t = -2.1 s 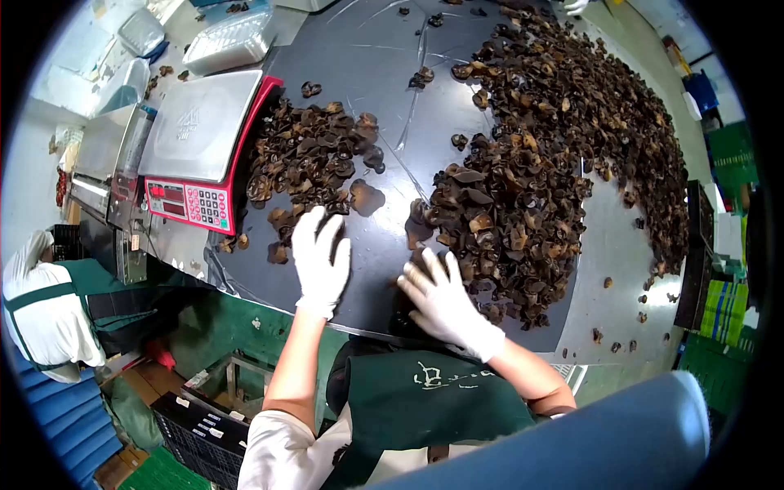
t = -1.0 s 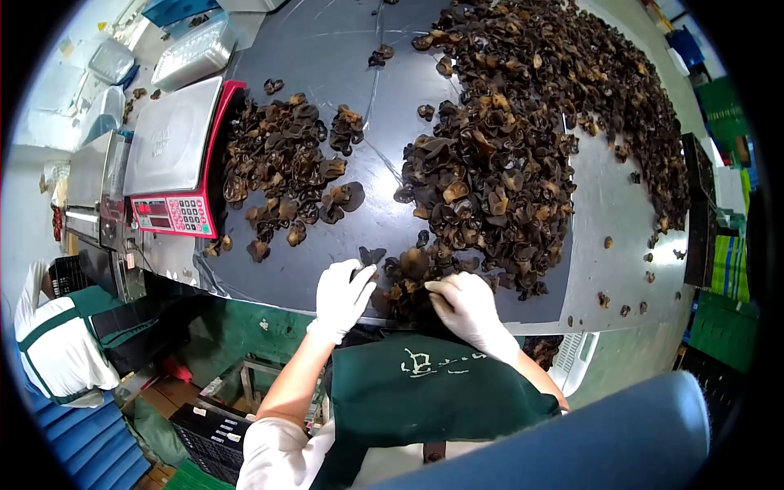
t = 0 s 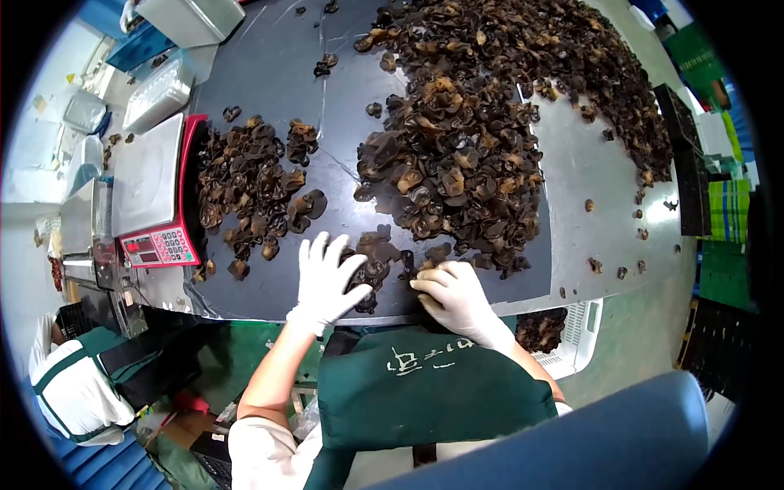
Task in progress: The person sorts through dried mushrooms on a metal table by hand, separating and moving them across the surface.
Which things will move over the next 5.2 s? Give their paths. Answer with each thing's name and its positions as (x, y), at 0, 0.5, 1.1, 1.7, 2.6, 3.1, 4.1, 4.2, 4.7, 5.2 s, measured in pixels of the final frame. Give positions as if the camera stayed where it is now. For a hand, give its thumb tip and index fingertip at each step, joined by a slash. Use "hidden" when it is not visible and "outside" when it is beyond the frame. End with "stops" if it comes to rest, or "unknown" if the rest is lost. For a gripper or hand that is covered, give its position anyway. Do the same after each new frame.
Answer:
small pile of dried mushrooms: (249, 181) (249, 181) (249, 181) (249, 181) (243, 186) (231, 184) stops
handful of dried mushrooms: (375, 263) (362, 277) (362, 277) (364, 256) hidden hidden hidden hidden hidden hidden
small cluster of dried mushrooms: hidden (438, 263) (438, 263) (438, 263) (436, 264) (424, 283) (394, 271) stops
left hand: (366, 289)/(359, 257) (302, 274)/(294, 256) (313, 254)/(311, 235) (384, 316)/(391, 284) (333, 234)/(326, 212) (417, 309)/(424, 259) (324, 261)/(325, 256) (330, 266)/(332, 261) (291, 247)/(282, 232) (319, 268)/(313, 250)
right hand: (423, 298)/(417, 284) (499, 309)/(490, 300) (393, 280)/(386, 277) (499, 313)/(498, 296) (460, 290)/(463, 258) (477, 329)/(478, 275) (426, 303)/(424, 285) (425, 300)/(424, 284) (426, 295)/(425, 284) (425, 292)/(423, 285)

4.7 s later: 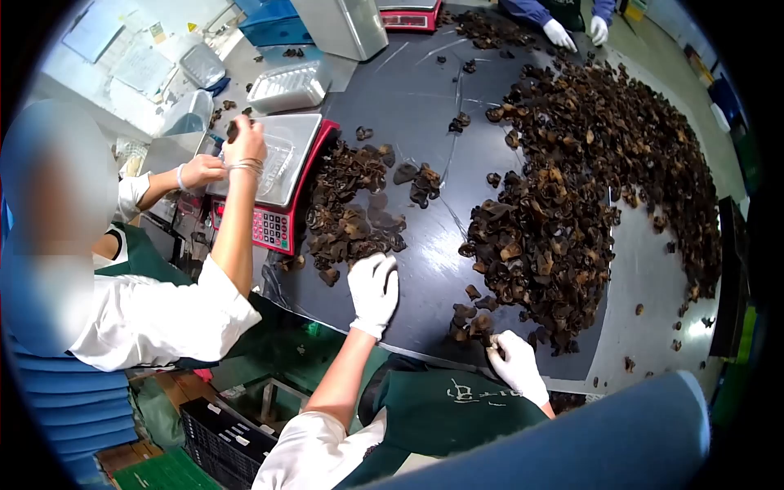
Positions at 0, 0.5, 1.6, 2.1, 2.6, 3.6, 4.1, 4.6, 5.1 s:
left hand: (394, 274)/(393, 258) (407, 300)/(408, 283) (352, 248)/(352, 239) (348, 272)/(347, 265) (379, 275)/(379, 268) (359, 263)/(352, 248) (217, 162)/(215, 158) (267, 152)/(269, 155) (276, 155)/(270, 149)

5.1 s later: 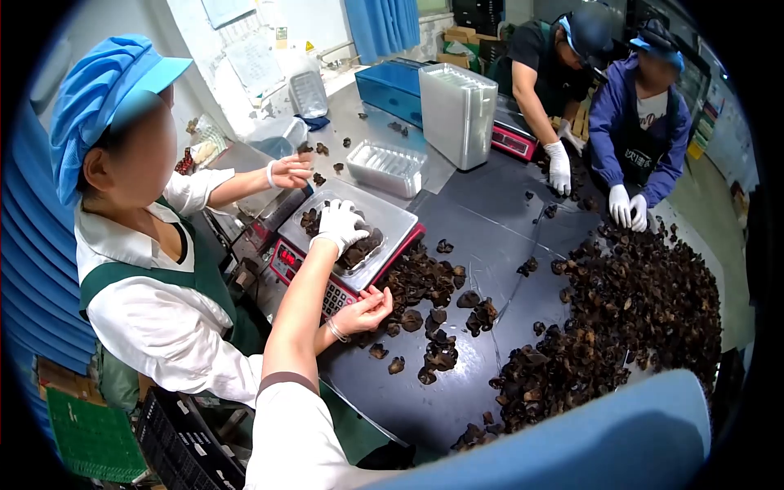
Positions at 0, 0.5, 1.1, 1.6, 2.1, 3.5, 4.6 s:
small cluster of dried mushrooms: (478, 435) (478, 435) (478, 435) (490, 441) (488, 441) (438, 401) hidden
brown dried mushroom piece: hidden (403, 232) (501, 396) hidden hidden hidden hidden
left hand: (364, 236)/(360, 227) (401, 235)/(404, 235) (495, 398)/(497, 395) (485, 447)/(492, 431) (475, 453)/(487, 443) (464, 452)/(478, 444) (465, 455)/(474, 447)
right hand: (487, 458)/(490, 456) (489, 460)/(492, 457) (504, 458)/(507, 449) (511, 454)/(510, 447) outside (470, 422)/(471, 407) (490, 474)/(496, 464)

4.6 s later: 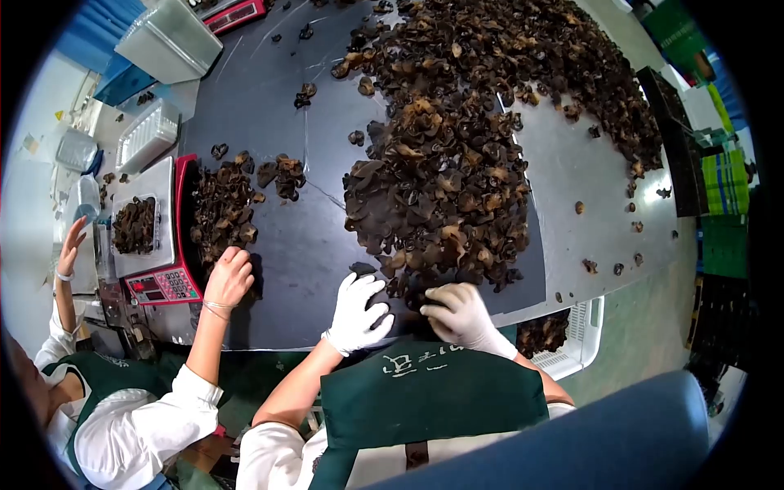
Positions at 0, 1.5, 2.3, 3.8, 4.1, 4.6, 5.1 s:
loose batch of dried mushrooms: (407, 287) (391, 299) (386, 305) (309, 272) (296, 266) (311, 262) (262, 259)
left hand: (389, 320)/(387, 306) (359, 337)/(328, 302) (376, 328)/(375, 298) (373, 324)/(375, 310) (380, 335)/(388, 320) (399, 305)/(414, 283) (329, 250)/(323, 228)
right hand: (433, 321)/(425, 309) (430, 274)/(424, 253) (430, 323)/(393, 281) (348, 235)/(337, 204) (311, 265)/(296, 247) (329, 191)/(318, 167) (269, 224)/(256, 212)

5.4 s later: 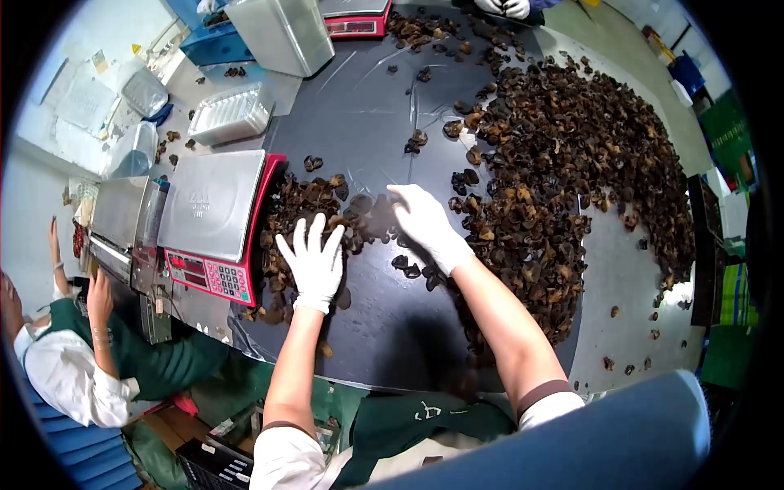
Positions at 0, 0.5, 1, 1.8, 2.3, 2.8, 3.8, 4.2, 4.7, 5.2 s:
small pile of dried mushrooms: (304, 233) (315, 245) (327, 245) (316, 241) (316, 241) (316, 241) (316, 241) (308, 236) (310, 244) (331, 262)
handful of dark dried mushrooms: hidden hidden hidden (477, 322) (454, 325) (446, 329) (414, 306) (377, 297) (366, 281) hidden
left hand: (336, 246)/(340, 227) (443, 294)/(449, 270) (384, 220)/(381, 199) (419, 314)/(429, 295) (385, 293)/(393, 273) (396, 340)/(396, 321) (406, 348)/(408, 333) (334, 281)/(330, 268) (431, 315)/(439, 293) (411, 312)/(412, 287)
right hand: (397, 205)/(391, 188) (483, 264)/(459, 258) (535, 431)/(535, 432) (487, 347)/(498, 321) (441, 389)/(430, 371) (428, 387)/(413, 366) (449, 327)/(455, 295) (401, 298)/(390, 266) (436, 340)/(439, 317) (492, 370)/(494, 361)

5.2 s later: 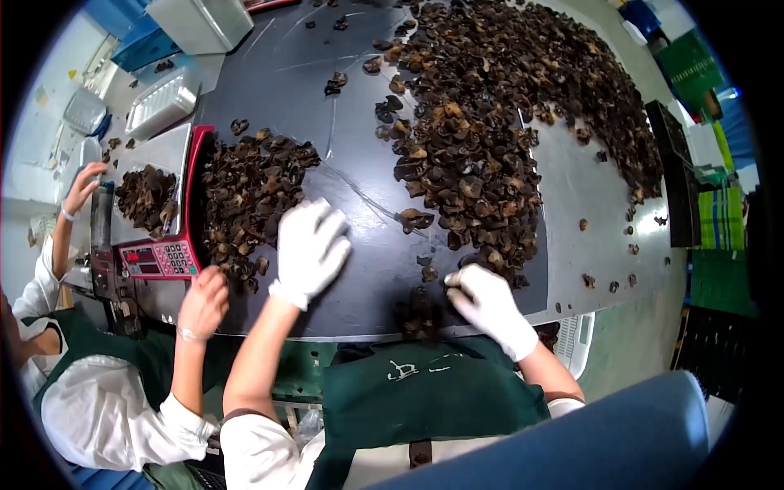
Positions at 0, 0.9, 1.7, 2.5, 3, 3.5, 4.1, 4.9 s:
left hand: (347, 242)/(341, 215) (297, 273)/(272, 244) (418, 225)/(420, 213) (371, 237)/(373, 225) (293, 252)/(257, 227) (453, 281)/(455, 235) (472, 295)/(475, 266) (470, 321)/(474, 287)
right hand: (452, 294)/(452, 283) (326, 303)/(319, 252) (429, 286)/(431, 269) (470, 257)/(472, 246) (359, 260)/(358, 230) (485, 284)/(487, 259) (507, 275)/(513, 267) (469, 278)/(474, 252)

